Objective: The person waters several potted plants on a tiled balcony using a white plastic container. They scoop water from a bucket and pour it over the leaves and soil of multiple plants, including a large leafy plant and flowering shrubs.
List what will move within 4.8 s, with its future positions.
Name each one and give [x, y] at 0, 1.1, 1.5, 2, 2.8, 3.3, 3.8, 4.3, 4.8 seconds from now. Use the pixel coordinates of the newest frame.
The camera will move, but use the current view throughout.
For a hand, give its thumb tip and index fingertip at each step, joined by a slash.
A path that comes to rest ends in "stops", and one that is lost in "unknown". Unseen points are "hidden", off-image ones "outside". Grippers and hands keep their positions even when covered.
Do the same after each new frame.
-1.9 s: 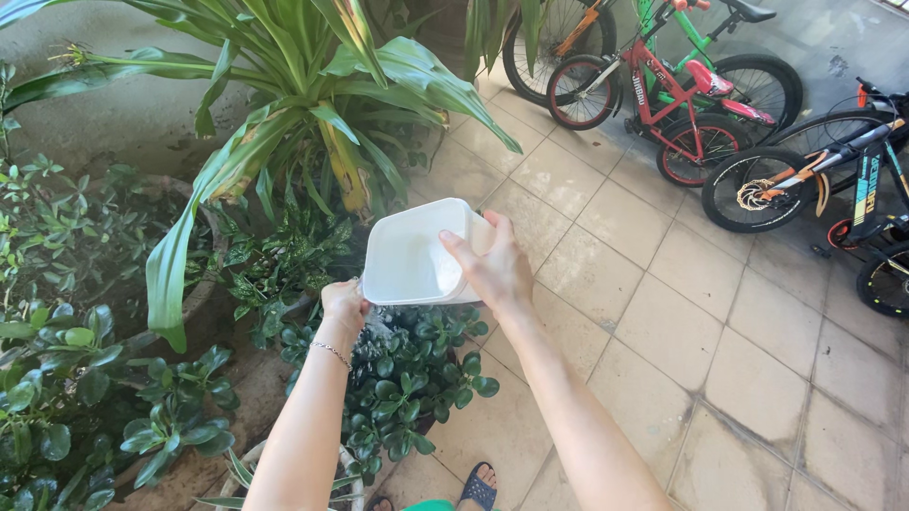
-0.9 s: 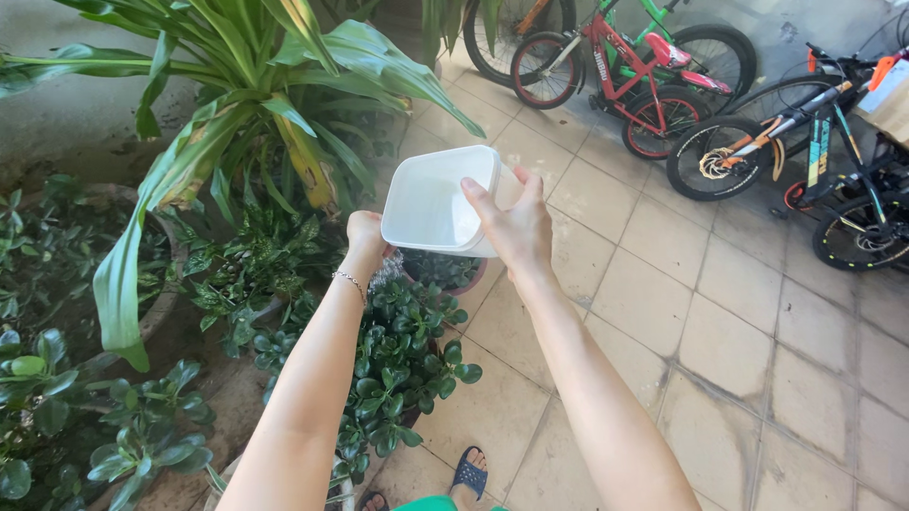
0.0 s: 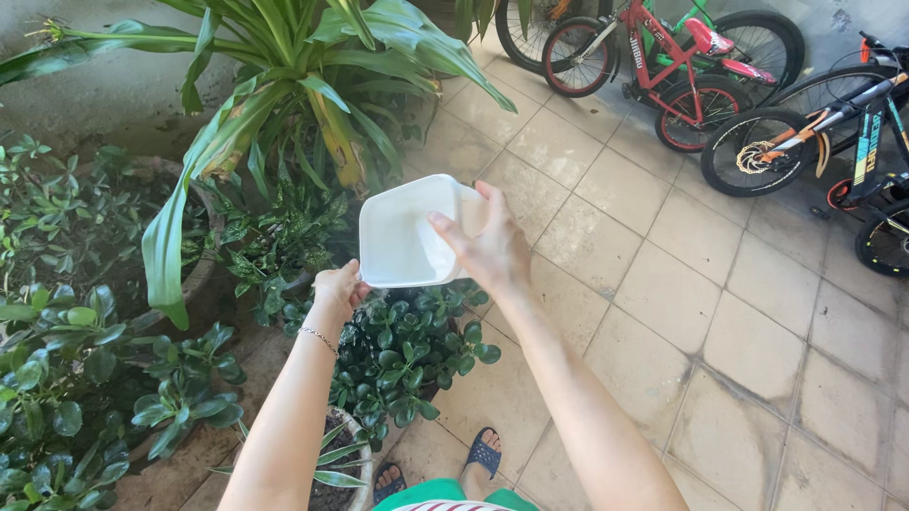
white plastic container: [419, 233] [474, 233] [448, 242] [484, 256] [491, 226] [452, 204] [456, 192] [466, 252] [436, 225]
left hand: [356, 261]/[361, 275] [410, 259]/[411, 265] [330, 229]/[344, 252] [401, 278]/[408, 279] [423, 257]/[419, 275] [377, 245]/[386, 248] [364, 196]/[374, 219] [391, 273]/[406, 282] [407, 245]/[399, 258]
right hand: [433, 221]/[486, 184] [475, 231]/[542, 189] [508, 217]/[507, 225] [495, 246]/[544, 209] [540, 207]/[564, 198] [452, 200]/[519, 153] [480, 179]/[530, 164] [464, 250]/[518, 193] [425, 274]/[459, 183]

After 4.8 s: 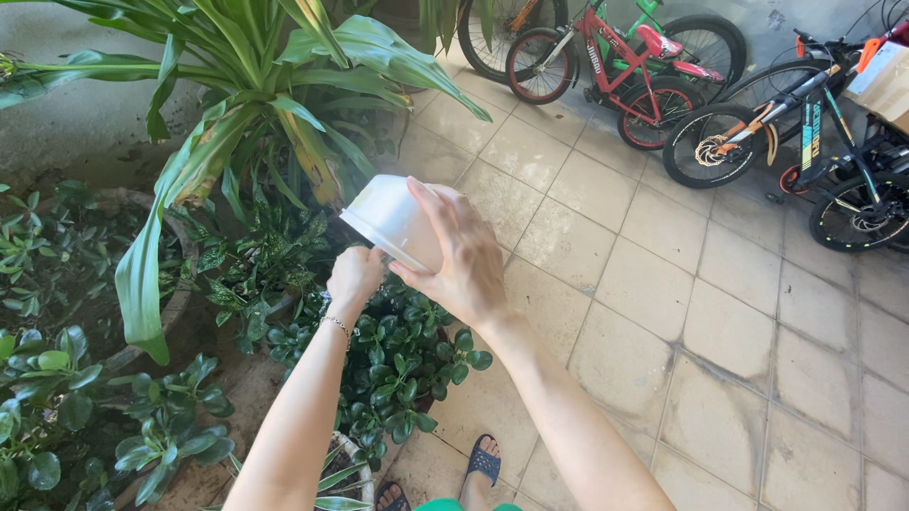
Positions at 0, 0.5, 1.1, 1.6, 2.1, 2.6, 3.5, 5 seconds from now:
white plastic container: [401, 223] [394, 224] [209, 450] outside outside outside outside outside
left hand: [378, 252]/[372, 266] [367, 273]/[341, 225] [154, 484]/[59, 501] outside outside outside outside outside
right hand: [394, 271]/[418, 180] [386, 272]/[384, 190] [227, 399]/[212, 399] outside outside outside outside outside

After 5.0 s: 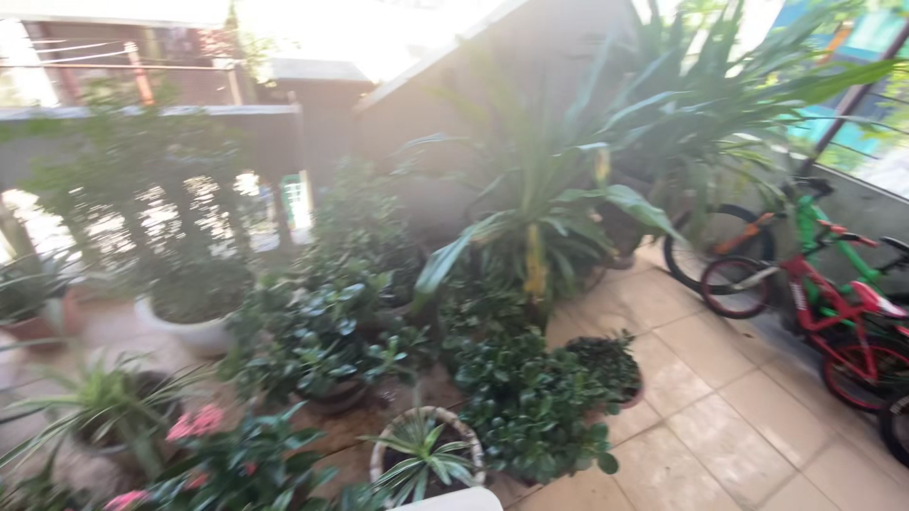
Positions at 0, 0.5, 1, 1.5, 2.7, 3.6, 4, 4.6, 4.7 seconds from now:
white plastic container: [454, 504] [549, 375] [531, 298] [508, 244] [491, 223] [479, 214] stops
left hand: [396, 478]/[390, 479] [510, 387]/[502, 393] [514, 301]/[505, 309] [507, 247]/[496, 255] [489, 223]/[481, 233] [477, 213]/[468, 223] stops
right hand: [480, 481]/[470, 470] [592, 352]/[595, 338] [538, 273]/[537, 278] [493, 254]/[495, 258] [477, 233]/[479, 239] [475, 193]/[472, 199] [468, 225]/[466, 227] [489, 173]/[486, 181] [489, 174]/[487, 179]

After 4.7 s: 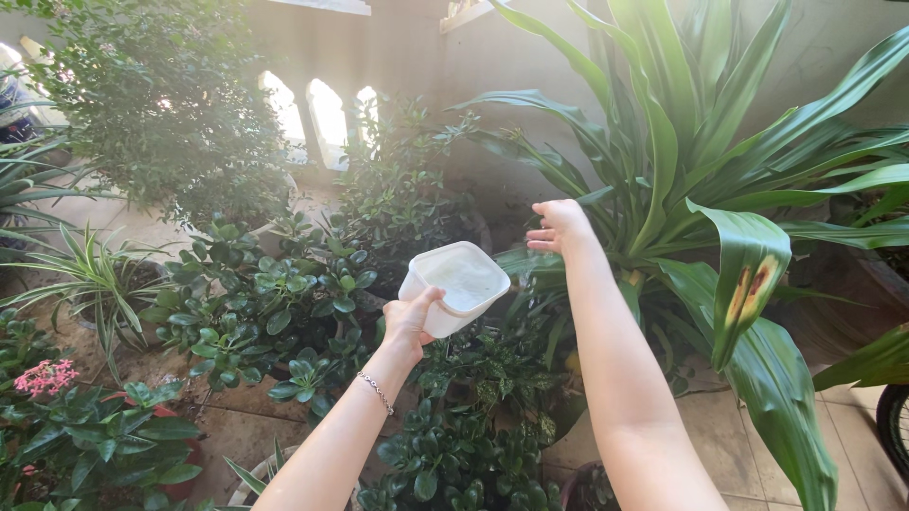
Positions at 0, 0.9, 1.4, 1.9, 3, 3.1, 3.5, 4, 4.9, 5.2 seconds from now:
white plastic container: [454, 288] [468, 294] [437, 291] [331, 284] [203, 263] [211, 263] [315, 285] [418, 310] [421, 293] [431, 291]
left hand: [442, 290]/[435, 292] [454, 297]/[450, 297] [420, 295]/[416, 299] [316, 288]/[321, 288] [173, 267]/[184, 266] [182, 270]/[193, 268] [285, 289]/[293, 289] [389, 306]/[398, 309] [409, 289]/[411, 291] [411, 285]/[398, 287]
right hand: [535, 208]/[538, 210] [534, 198]/[523, 205] [502, 213]/[513, 202] [372, 276]/[377, 275] [256, 211]/[264, 219] [261, 231]/[268, 239] [348, 269]/[354, 270] [517, 226]/[506, 226] [457, 287]/[456, 284] [514, 231]/[506, 225]

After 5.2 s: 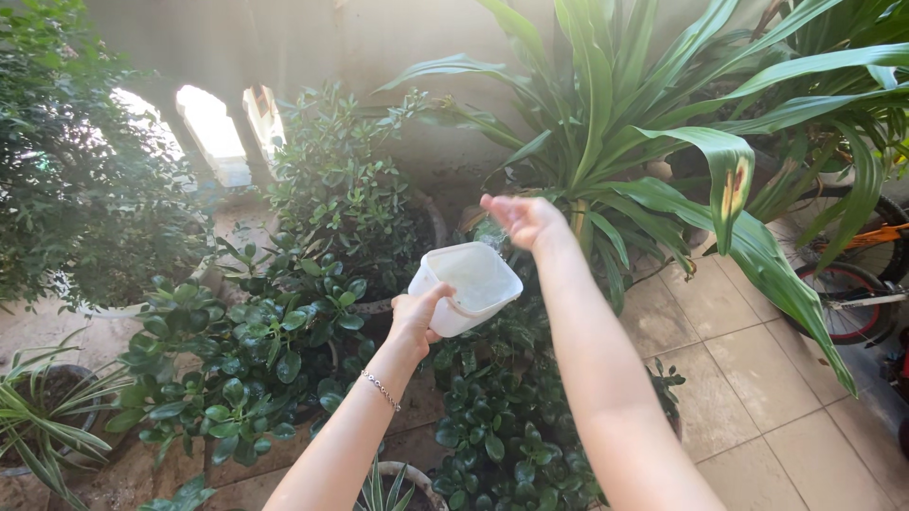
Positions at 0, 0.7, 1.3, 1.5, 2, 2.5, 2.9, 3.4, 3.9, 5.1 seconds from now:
white plastic container: [464, 288] [461, 306] [506, 427] [529, 451] [564, 509] [555, 485] [558, 480] [547, 488] [568, 489] [581, 498]
left hand: [450, 289]/[422, 295] [446, 310]/[418, 307] [486, 438]/[464, 415] [510, 463]/[495, 444] outside/[531, 509] outside/[509, 491] outside/[505, 487] outside/[515, 490] outside/[508, 494] outside/[518, 495]
right hand: [507, 205]/[494, 201] [533, 212]/[535, 209] [519, 396]/[513, 395] [525, 396]/[520, 402] [642, 368]/[620, 364] [571, 422]/[563, 417] [550, 396]/[543, 399] [657, 372]/[636, 370] [570, 437]/[564, 434] [585, 443]/[580, 441]

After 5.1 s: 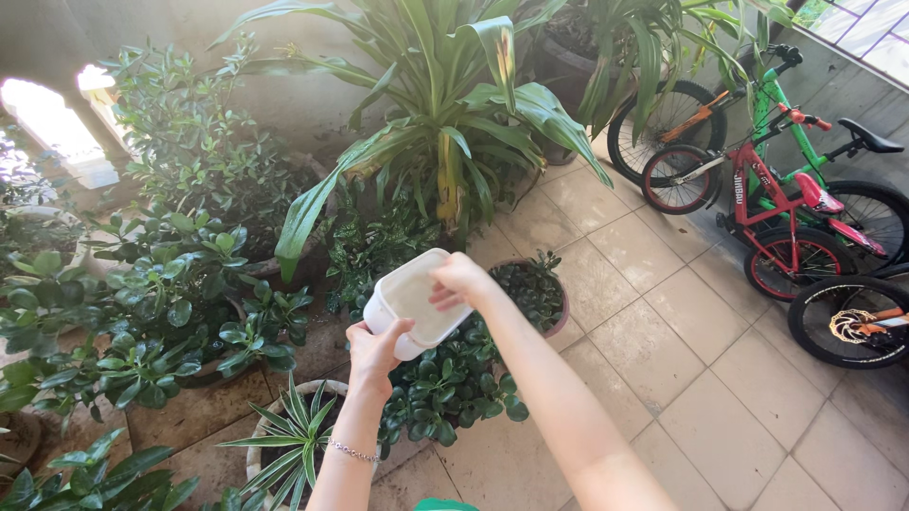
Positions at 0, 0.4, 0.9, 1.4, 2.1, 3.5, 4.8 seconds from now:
white plastic container: [419, 302] [428, 307] [406, 308] [420, 312] [365, 314] [359, 311] [404, 305]
left hand: [409, 320]/[375, 320] [414, 325]/[382, 326] [394, 326]/[361, 332] [406, 331]/[376, 331] [354, 332]/[332, 331] [343, 330]/[331, 330] [389, 319]/[359, 319]
right hand: [429, 274]/[429, 277] [446, 238]/[459, 252] [482, 238]/[480, 242] [417, 292]/[420, 302] [433, 256]/[433, 261] [427, 205]/[426, 210] [511, 217]/[502, 221]

